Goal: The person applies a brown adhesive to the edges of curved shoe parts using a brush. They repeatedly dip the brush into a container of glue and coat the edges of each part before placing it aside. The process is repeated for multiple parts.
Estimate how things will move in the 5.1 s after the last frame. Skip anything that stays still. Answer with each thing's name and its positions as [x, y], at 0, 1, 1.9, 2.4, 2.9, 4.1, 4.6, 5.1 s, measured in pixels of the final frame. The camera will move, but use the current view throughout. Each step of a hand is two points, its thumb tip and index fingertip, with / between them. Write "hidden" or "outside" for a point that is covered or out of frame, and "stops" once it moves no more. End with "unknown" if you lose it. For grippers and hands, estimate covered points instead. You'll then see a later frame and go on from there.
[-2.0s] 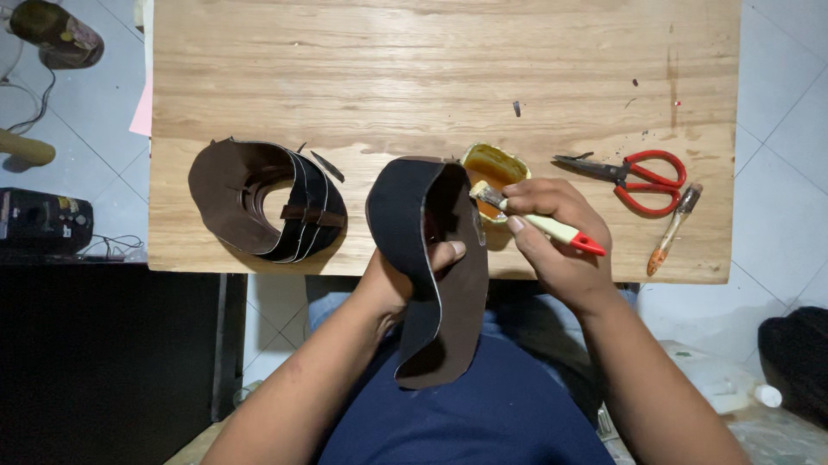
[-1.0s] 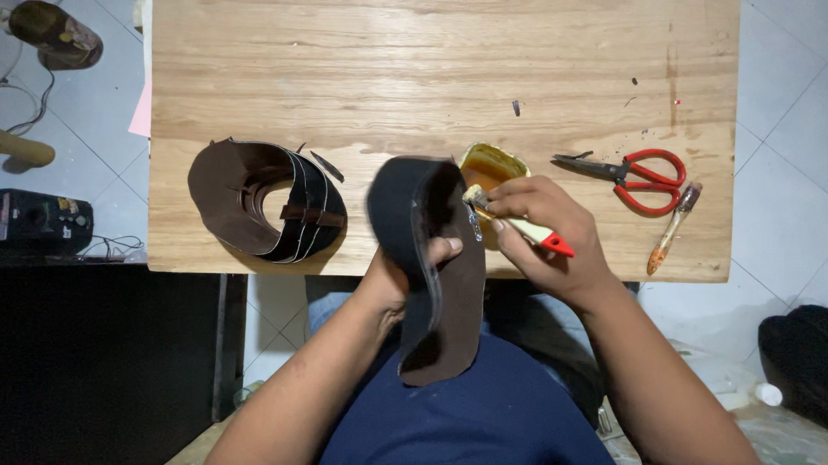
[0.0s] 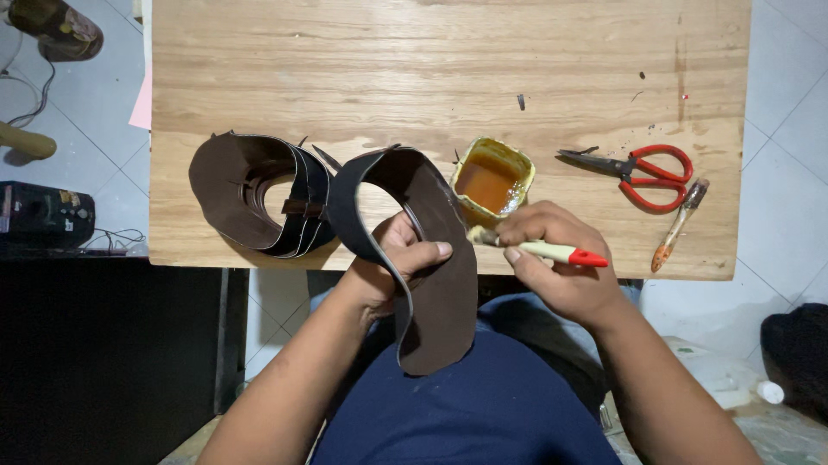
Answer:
cream glue brush with red tip: [538, 248] [536, 237] [542, 184] [552, 211] [558, 209] [568, 217] [556, 216] [564, 223]
black shoe upper with brown lining: [414, 252] [412, 238] [395, 238] [414, 230] [416, 225] [407, 239] [413, 246] [397, 259]
left hand: [444, 249]/[452, 221] [443, 232]/[445, 201] [427, 233]/[438, 224] [445, 223]/[455, 223] [453, 219]/[465, 214] [455, 237]/[471, 227] [461, 246]/[474, 242] [458, 242]/[473, 236]
right hand: [516, 253]/[512, 244] [512, 245]/[513, 237] [520, 194]/[526, 177] [537, 216]/[536, 204] [535, 212]/[541, 203] [548, 215]/[548, 210] [531, 219]/[536, 211] [540, 227]/[548, 218]

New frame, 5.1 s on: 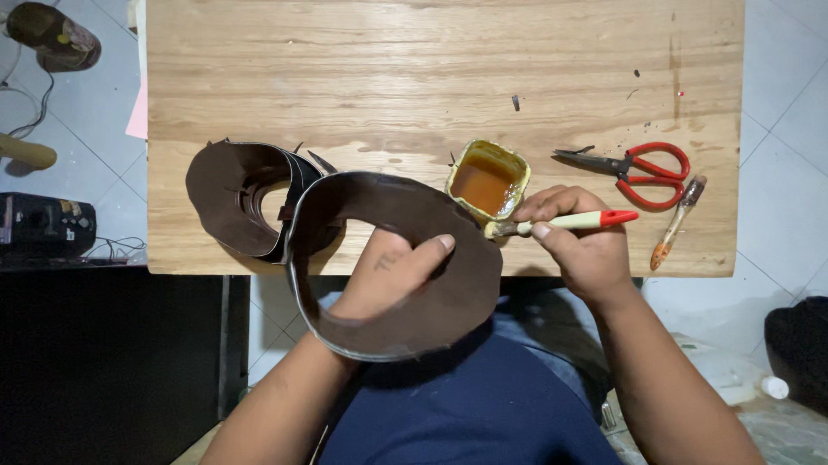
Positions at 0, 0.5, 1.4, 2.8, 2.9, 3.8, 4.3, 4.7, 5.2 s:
cream glue brush with red tip: [561, 223] [553, 213] [515, 191] [542, 208] [547, 208] [553, 211] [551, 229] [544, 208] [535, 207]
black shoe upper with brown lining: [395, 264] [404, 310] [390, 303] [405, 302] [402, 302] [404, 302] [393, 289] [405, 307] [413, 283]
left hand: [455, 246]/[470, 239] [449, 256]/[469, 252] [419, 239]/[435, 237] [449, 243]/[461, 252] [444, 240]/[459, 245] [450, 253]/[469, 254] [437, 238]/[459, 239] [446, 260]/[459, 246] [438, 228]/[447, 206]
right hand: [537, 228]/[545, 219] [530, 217]/[535, 205] [497, 196]/[505, 184] [521, 214]/[526, 203] [525, 212]/[531, 204] [533, 214]/[540, 206] [532, 227]/[537, 220] [521, 209]/[527, 201] [525, 210]/[522, 194]

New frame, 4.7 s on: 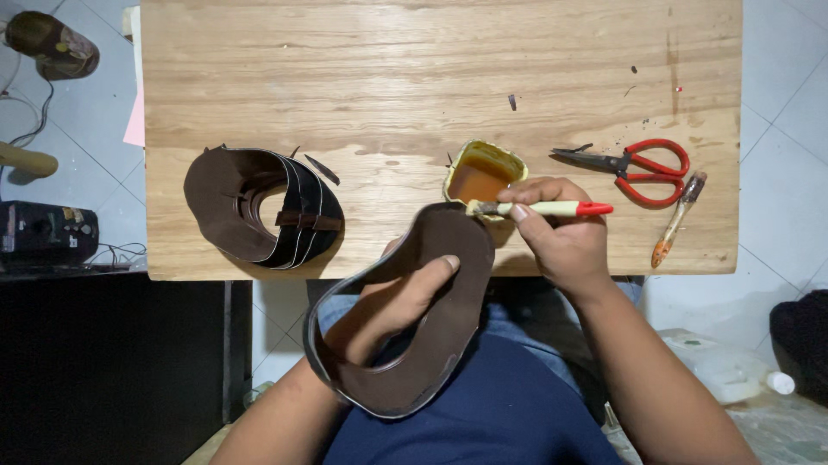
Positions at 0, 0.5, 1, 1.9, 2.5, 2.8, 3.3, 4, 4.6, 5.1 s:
cream glue brush with red tip: [541, 208] [532, 208] [533, 214] [547, 229] [546, 223] [538, 235] [514, 185] [553, 223] [559, 197] [547, 222]
black shoe upper with brown lining: [404, 310] [410, 286] [412, 284] [404, 290] [411, 276] [412, 273] [410, 262] [410, 234] [419, 249] [413, 229]
left hand: [444, 263]/[457, 248] [435, 231]/[443, 208] [432, 230]/[439, 205] [440, 279]/[439, 271] [444, 262]/[449, 247] [444, 257]/[447, 245] [437, 270]/[426, 252] [452, 246]/[454, 218] [459, 262]/[458, 246] [449, 235]/[448, 212]
right hand: [518, 209]/[524, 202] [522, 210]/[519, 195] [520, 219]/[518, 209] [532, 231]/[527, 217] [533, 230]/[529, 219] [514, 235]/[514, 223] [494, 191]/[502, 180] [526, 219]/[532, 215] [530, 196]/[537, 187] [518, 223]/[523, 218]

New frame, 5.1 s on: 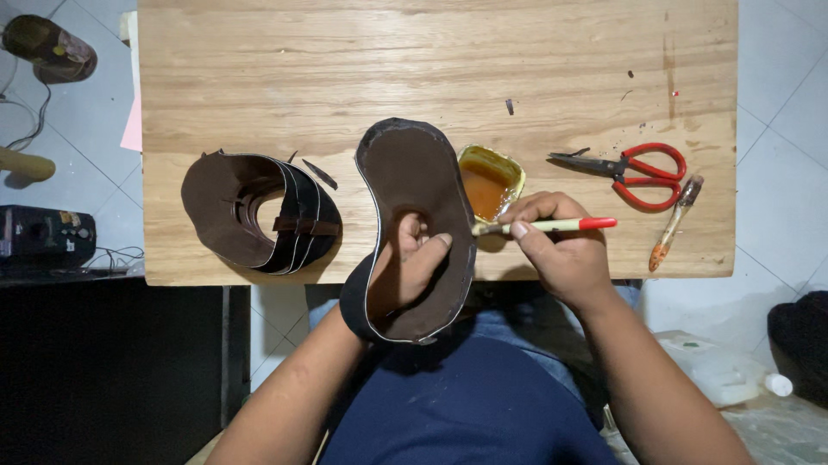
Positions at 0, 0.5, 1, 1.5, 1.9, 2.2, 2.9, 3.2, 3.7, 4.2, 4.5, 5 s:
cream glue brush with red tip: [545, 226] [534, 241] [545, 205] [557, 224] [548, 238] [533, 240] [554, 193] [544, 194] stops
black shoe upper with brown lining: [411, 234] [417, 220] [428, 233] [444, 234] [414, 225] [425, 218] [345, 229] [359, 229] [403, 220] outside outside outside
left hand: [447, 239]/[446, 217] [445, 225]/[445, 209] [465, 250]/[457, 241] [433, 227]/[441, 222] [444, 220]/[433, 238] [447, 210]/[441, 229] [384, 191]/[399, 205] [396, 190]/[409, 210] [444, 202]/[457, 210] [411, 138]/[401, 103] [423, 166]/[414, 130] [422, 207]/[413, 180]
right hand: [515, 227]/[521, 222] [509, 240]/[513, 232] [520, 204]/[520, 194] [532, 224]/[530, 218] [519, 234]/[520, 226] [507, 243]/[509, 235] [573, 177]/[550, 180] [570, 182]/[537, 192] [484, 314]/[477, 285] [580, 107]/[580, 82] outside unknown

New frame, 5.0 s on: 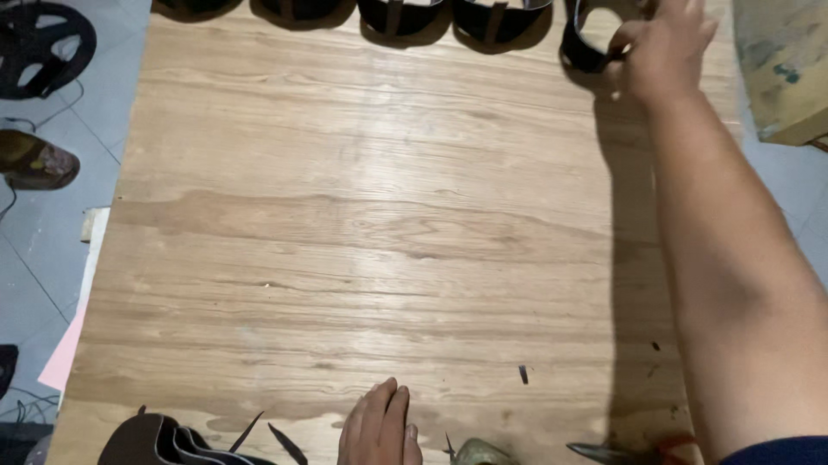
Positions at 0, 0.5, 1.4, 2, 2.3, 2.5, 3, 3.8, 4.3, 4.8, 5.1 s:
black shoe upper with brown lining: [630, 76] [594, 28] hidden hidden hidden hidden hidden hidden hidden hidden hidden
black shoe upper with brown lining: [162, 447] [162, 447] [162, 447] [174, 458] outside outside outside outside outside outside outside
left hand: [409, 429]/[401, 390] [405, 426]/[402, 385] outside outside outside outside outside outside outside outside outside

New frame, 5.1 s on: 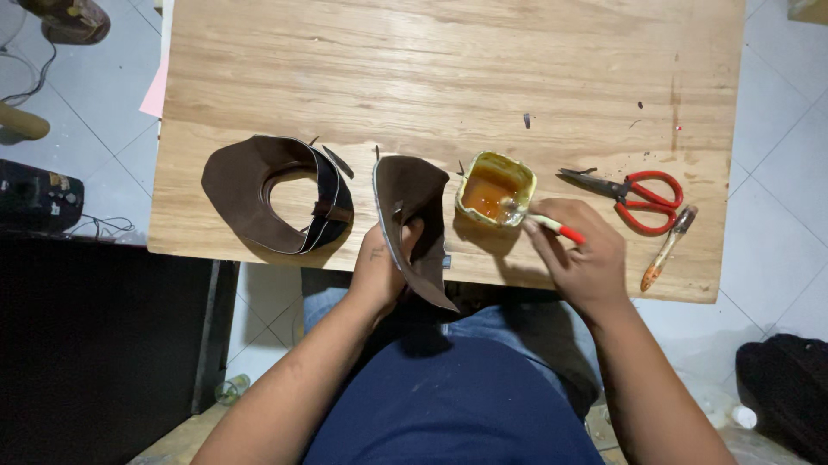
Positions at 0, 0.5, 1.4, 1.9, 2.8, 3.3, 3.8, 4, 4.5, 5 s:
cream glue brush with red tip: [546, 222] [560, 220] [542, 224] [564, 216] [547, 239] [599, 219] [570, 230] [552, 229] [536, 231] [528, 200]
black shoe upper with brown lining: [414, 230] [445, 214] [480, 243] [460, 215] [414, 218] [421, 222] [425, 228] [430, 229] [432, 229] [419, 219]
left hand: [418, 224]/[426, 222] [455, 221]/[467, 220] [464, 221]/[478, 226] [435, 205]/[448, 208] [423, 214]/[430, 200] [423, 214]/[431, 202] [427, 217]/[436, 206] [430, 217]/[441, 208] [430, 214]/[440, 213] [439, 227]/[438, 219]
right hand: [528, 224]/[534, 209] [535, 226]/[541, 207] [519, 229]/[524, 213] [540, 222]/[544, 198] [532, 234]/[536, 221] [575, 218]/[577, 205] [550, 230]/[552, 211] [538, 230]/[538, 201] [537, 259]/[534, 196] [521, 211]/[523, 194]

